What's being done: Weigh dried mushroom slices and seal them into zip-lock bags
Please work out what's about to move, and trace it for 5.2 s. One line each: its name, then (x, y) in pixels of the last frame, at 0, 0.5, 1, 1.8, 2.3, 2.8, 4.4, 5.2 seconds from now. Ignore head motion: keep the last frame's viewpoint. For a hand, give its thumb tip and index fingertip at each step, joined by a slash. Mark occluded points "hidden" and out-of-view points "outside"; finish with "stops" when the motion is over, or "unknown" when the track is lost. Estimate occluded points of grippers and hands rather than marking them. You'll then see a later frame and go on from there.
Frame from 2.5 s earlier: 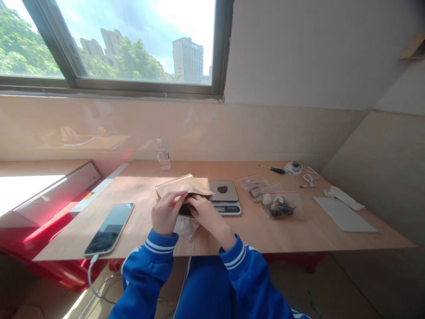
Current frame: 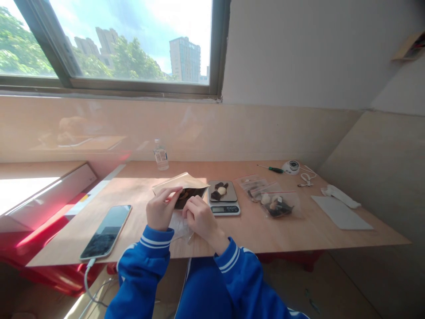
left hand: (180, 192)/(181, 189) (179, 199)/(182, 197) (177, 198)/(179, 195) (180, 195)/(181, 192) (181, 201)/(182, 198) (186, 201)/(187, 198) (174, 197)/(175, 195) (180, 199)/(182, 197)

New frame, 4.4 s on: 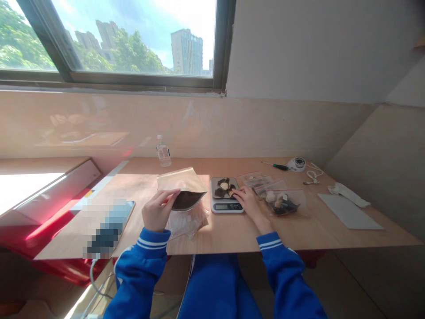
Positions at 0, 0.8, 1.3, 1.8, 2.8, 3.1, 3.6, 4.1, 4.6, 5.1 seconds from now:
brown kraft paper pouch: (181, 185) (182, 184) (181, 188) (181, 185) (177, 186) (174, 183) (171, 182) stops
clear zip-lock bag: hidden hidden hidden hidden (188, 217) (188, 217) (188, 217) (195, 209) (206, 213) (203, 206)
left hand: (177, 194)/(178, 191) (183, 196)/(185, 194) (183, 203)/(186, 199) (182, 202)/(184, 198) (167, 196)/(170, 194) (164, 195)/(166, 193) (178, 203)/(180, 199) (200, 213)/(199, 217) (211, 239)/(218, 234) (207, 220)/(202, 211)
right hand: (235, 193)/(231, 191) (201, 209)/(191, 205) unknown

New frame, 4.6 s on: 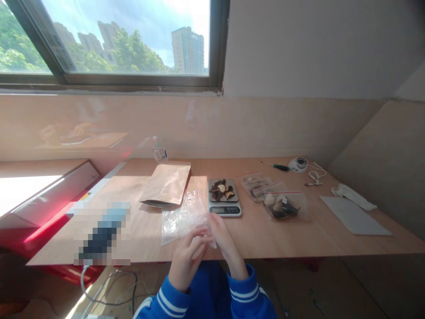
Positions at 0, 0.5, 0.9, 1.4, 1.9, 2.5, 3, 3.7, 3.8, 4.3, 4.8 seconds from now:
clear zip-lock bag: (198, 221) (193, 214) (200, 213) (212, 212) (203, 215) stops
dried mushroom slices: (221, 190) (221, 190) (221, 190) (221, 190) (221, 190) (221, 190) (218, 187) (207, 192) (206, 204) (222, 187) (224, 187)
left hand: (204, 245)/(212, 241) (201, 225)/(196, 216) (209, 217)/(208, 215) (201, 218)/(202, 217) (192, 209)/(195, 214) stops
right hand: (207, 210)/(202, 218) (204, 216)/(194, 209) (212, 213)/(202, 214) (239, 200)/(231, 200) (228, 199)/(228, 196) (216, 192)/(211, 188) (213, 195)/(212, 187) (211, 194)/(206, 192) (209, 202)/(203, 201) (218, 193)/(228, 178) (230, 193)/(231, 182)

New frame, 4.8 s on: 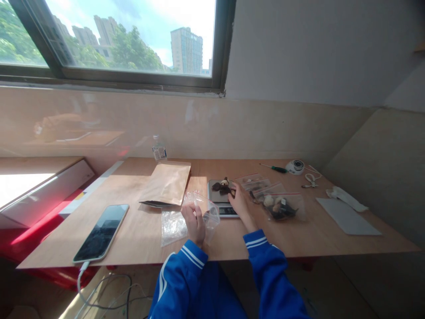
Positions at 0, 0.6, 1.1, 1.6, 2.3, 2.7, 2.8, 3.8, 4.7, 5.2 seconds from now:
dried mushroom slices: (224, 188) (224, 185) (221, 185) (219, 187) (220, 186) (220, 186) (218, 190) (203, 211) (205, 208) (207, 221)
right hand: (230, 194)/(231, 183) (212, 191)/(208, 188) (214, 193)/(214, 185) (216, 192)/(213, 192) (213, 186)/(207, 184) (213, 193)/(209, 191) (215, 191)/(211, 191) (221, 186)/(219, 181) (203, 199)/(199, 199) (198, 202)/(198, 209)

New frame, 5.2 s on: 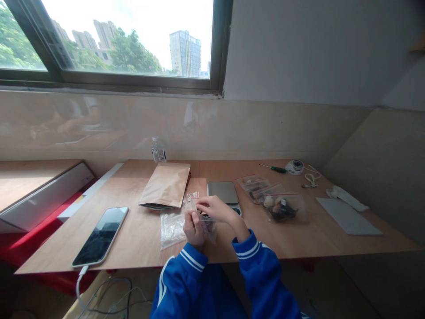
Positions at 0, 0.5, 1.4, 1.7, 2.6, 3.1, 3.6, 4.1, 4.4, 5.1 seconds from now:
clear zip-lock bag: (205, 222) (208, 218) (221, 221) (221, 224) (226, 222) stops
dried mushroom slices: (207, 223) (206, 222) (220, 227) (221, 230) (223, 225) stops
left hand: (193, 212)/(197, 217) (193, 213)/(198, 217) (202, 207)/(201, 208) (203, 207)/(201, 209) (209, 207)/(208, 206) (209, 208)/(207, 209) (211, 209)/(210, 209) stops
right hand: (198, 204)/(197, 210) (214, 210)/(212, 206) (245, 211)/(240, 209) (245, 212)/(240, 208) (250, 212)/(247, 210) (250, 212)/(248, 211) (248, 211)/(246, 210) (248, 212)/(246, 211) (246, 212)/(245, 211) (243, 212)/(242, 212)

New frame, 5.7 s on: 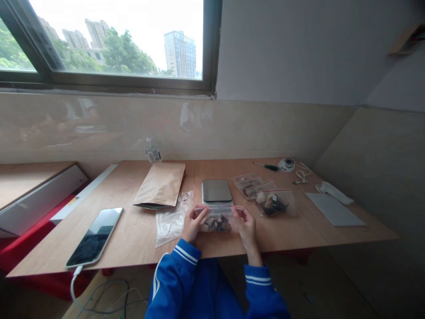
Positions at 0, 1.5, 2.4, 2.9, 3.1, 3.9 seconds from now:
right hand: (233, 209)/(232, 209) (224, 212)/(222, 212) (225, 211)/(224, 211) (221, 213)/(220, 214) (221, 212)/(220, 214) (216, 212)/(215, 213)

